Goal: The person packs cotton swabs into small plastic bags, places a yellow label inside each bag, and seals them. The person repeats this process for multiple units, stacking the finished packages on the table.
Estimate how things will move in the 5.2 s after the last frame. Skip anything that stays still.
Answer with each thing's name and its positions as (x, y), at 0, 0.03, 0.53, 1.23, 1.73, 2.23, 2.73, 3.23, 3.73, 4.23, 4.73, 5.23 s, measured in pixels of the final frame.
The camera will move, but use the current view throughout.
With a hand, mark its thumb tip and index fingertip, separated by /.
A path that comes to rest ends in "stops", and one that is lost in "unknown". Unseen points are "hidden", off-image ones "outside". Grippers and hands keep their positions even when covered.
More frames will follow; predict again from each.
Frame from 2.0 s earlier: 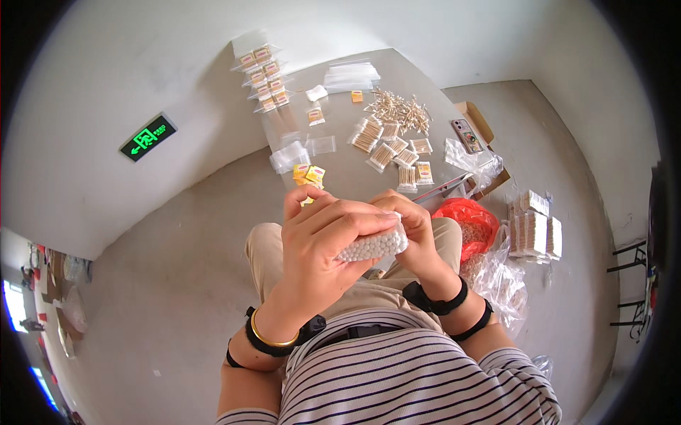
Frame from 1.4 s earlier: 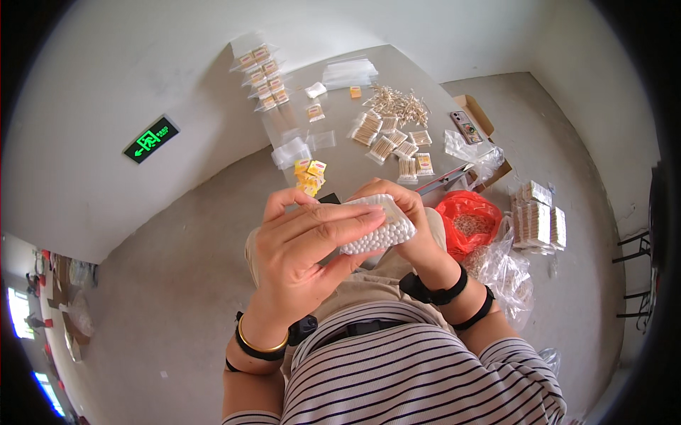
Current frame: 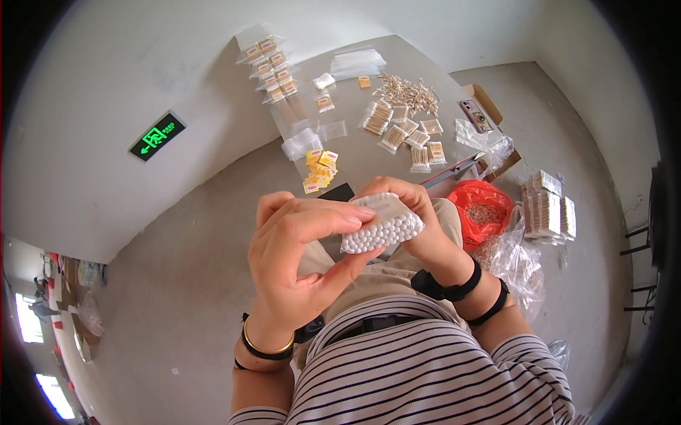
clear bag of cotton swabs: (382, 222) (381, 222) (378, 218) (379, 219) (379, 218) (371, 221) (362, 205) (348, 196) (348, 191) (354, 199) (367, 213) (365, 201)
left hand: (374, 242)/(355, 221) (374, 242)/(356, 223) (369, 238)/(353, 231) (371, 238)/(353, 227) (370, 237)/(351, 223) (368, 234)/(343, 217) (342, 211)/(331, 190) (322, 189)/(308, 172) (326, 190)/(310, 176) (344, 210)/(331, 194) (348, 226)/(340, 211) (342, 207)/(331, 190)
right hand: (368, 214)/(355, 204) (368, 213)/(356, 204) (367, 213)/(356, 202) (368, 213)/(355, 201) (367, 215)/(354, 203) (365, 226)/(354, 215) (364, 237)/(348, 222) (367, 232)/(356, 226) (365, 226)/(356, 216) (366, 227)/(371, 183) (372, 238)/(375, 187) (372, 230)/(376, 185)

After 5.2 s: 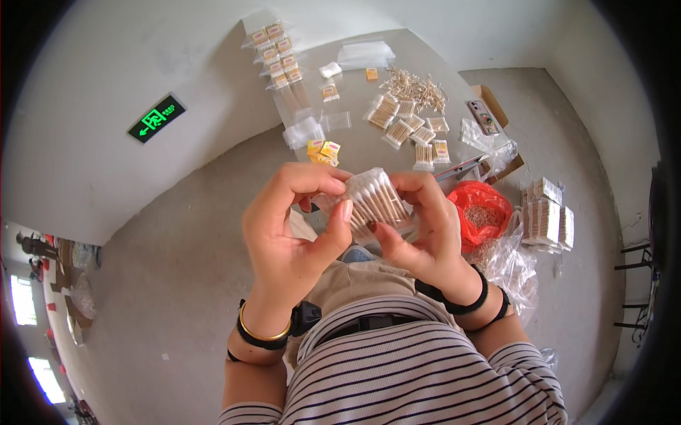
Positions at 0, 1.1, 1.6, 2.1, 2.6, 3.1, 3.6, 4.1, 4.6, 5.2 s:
clear bag of cotton swabs: (369, 201) (370, 190) (377, 211) (384, 209) (383, 214) (380, 215) (378, 216) (369, 204) (370, 212) (376, 219)
left hand: (345, 206)/(334, 188) (374, 216)/(356, 195) (365, 229)/(358, 213) (378, 227)/(362, 212) (379, 227)/(365, 207) (376, 221)/(360, 208) (371, 208)/(369, 193) (368, 208)/(352, 194) (364, 213)/(353, 197) (373, 233)/(349, 205)
right hand: (374, 231)/(382, 184) (390, 212)/(407, 164) (405, 222)/(398, 206) (403, 219)/(402, 198) (399, 217)/(399, 198) (397, 202)/(390, 189) (385, 187)/(379, 185) (386, 188)/(379, 177) (387, 197)/(375, 187) (399, 230)/(373, 195)

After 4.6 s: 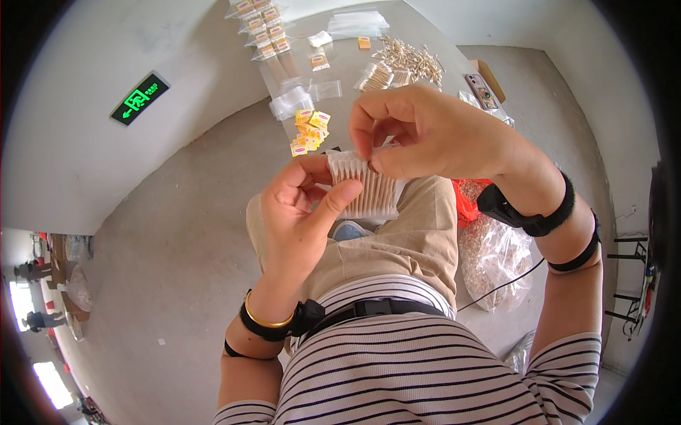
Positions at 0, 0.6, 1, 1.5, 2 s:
clear bag of cotton swabs: (364, 185) (372, 193) (377, 198) (380, 207) (375, 212)
left hand: (357, 186)/(345, 168) (368, 209)/(339, 177) (365, 217)/(366, 206) (376, 226)/(370, 213) (381, 231)/(357, 202)
right hand: (383, 168)/(370, 156) (398, 206)/(368, 165) (403, 214)/(374, 181) (398, 214)/(380, 186) (410, 221)/(376, 190)

